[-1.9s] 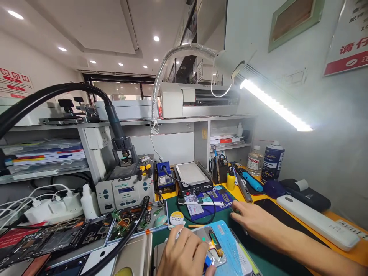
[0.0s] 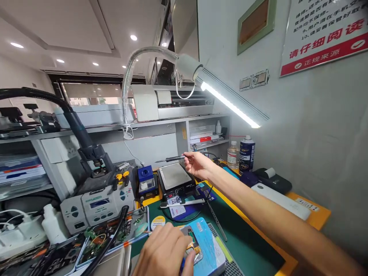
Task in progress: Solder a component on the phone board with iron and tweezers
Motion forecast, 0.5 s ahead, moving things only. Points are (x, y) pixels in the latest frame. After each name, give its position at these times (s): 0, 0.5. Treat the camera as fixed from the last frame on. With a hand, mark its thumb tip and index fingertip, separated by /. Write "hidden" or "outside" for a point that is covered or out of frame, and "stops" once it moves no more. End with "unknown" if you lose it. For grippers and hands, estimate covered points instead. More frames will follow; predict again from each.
black soldering iron: (181, 157) (161, 161)
right hand: (181, 149)/(180, 150) (163, 150)/(162, 152)

